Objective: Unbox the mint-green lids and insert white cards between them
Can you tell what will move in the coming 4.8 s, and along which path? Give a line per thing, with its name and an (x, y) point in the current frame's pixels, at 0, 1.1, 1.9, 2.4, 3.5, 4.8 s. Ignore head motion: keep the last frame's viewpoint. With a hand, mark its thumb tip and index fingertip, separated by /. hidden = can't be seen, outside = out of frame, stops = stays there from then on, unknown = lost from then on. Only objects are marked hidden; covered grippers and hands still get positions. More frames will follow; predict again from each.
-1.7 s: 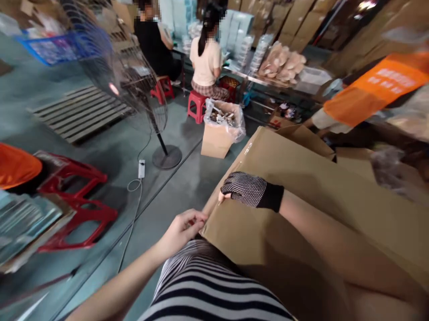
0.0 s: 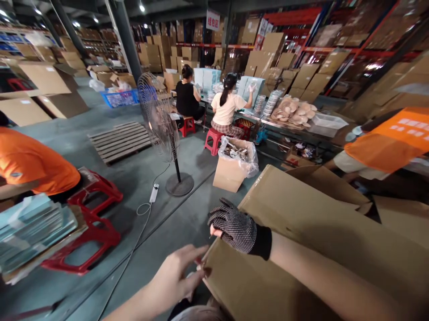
bunch of keys: hidden (210, 229) (214, 237) (208, 249) (221, 228) (239, 198)
left hand: (203, 266)/(212, 250) (207, 239)/(210, 244) (207, 259)/(207, 274) (198, 258)/(211, 257) (211, 243)/(226, 240) (245, 215)/(240, 213)

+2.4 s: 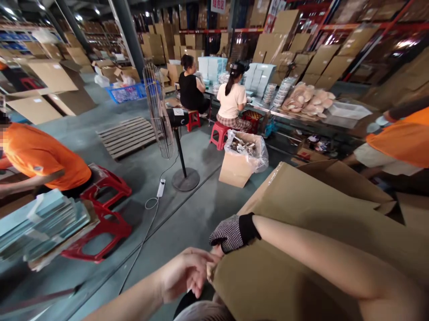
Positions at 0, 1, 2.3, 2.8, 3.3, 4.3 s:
bunch of keys: (216, 253) (230, 232) (249, 199) (267, 202) (269, 205) hidden
left hand: (206, 265)/(220, 262) (220, 250)/(235, 246) (256, 219)/(250, 218) (259, 212)/(261, 211) (261, 199)/(265, 189) (262, 224)/(257, 214)
right hand: (222, 253)/(217, 251) (226, 229)/(230, 227) (247, 194)/(247, 193) (266, 194)/(260, 192) (267, 197)/(265, 197) unknown

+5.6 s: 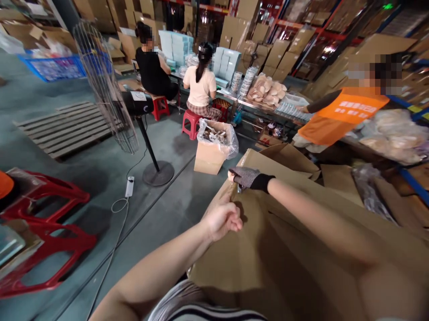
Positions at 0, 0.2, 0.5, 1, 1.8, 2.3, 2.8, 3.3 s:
large cardboard box: (302, 245) (302, 245) (300, 247) (299, 236) (308, 257) (305, 253) (307, 251) (308, 245)
bunch of keys: (237, 183) (242, 182) (251, 187) (248, 185) (230, 180) (228, 183) (248, 181) (244, 175)
left hand: (238, 213)/(240, 194) (234, 202)/(233, 202) (231, 203)/(232, 200) (230, 192)/(233, 191) (241, 204)/(243, 198) (239, 203)/(243, 198) (239, 196)/(247, 200) (241, 193)/(250, 200)
right hand: (230, 179)/(230, 180) (236, 173)/(234, 174) (238, 178)/(233, 176) (238, 176)/(234, 176) (229, 178)/(230, 180) (228, 183)/(228, 182) (237, 171)/(238, 172) (243, 169)/(237, 170)

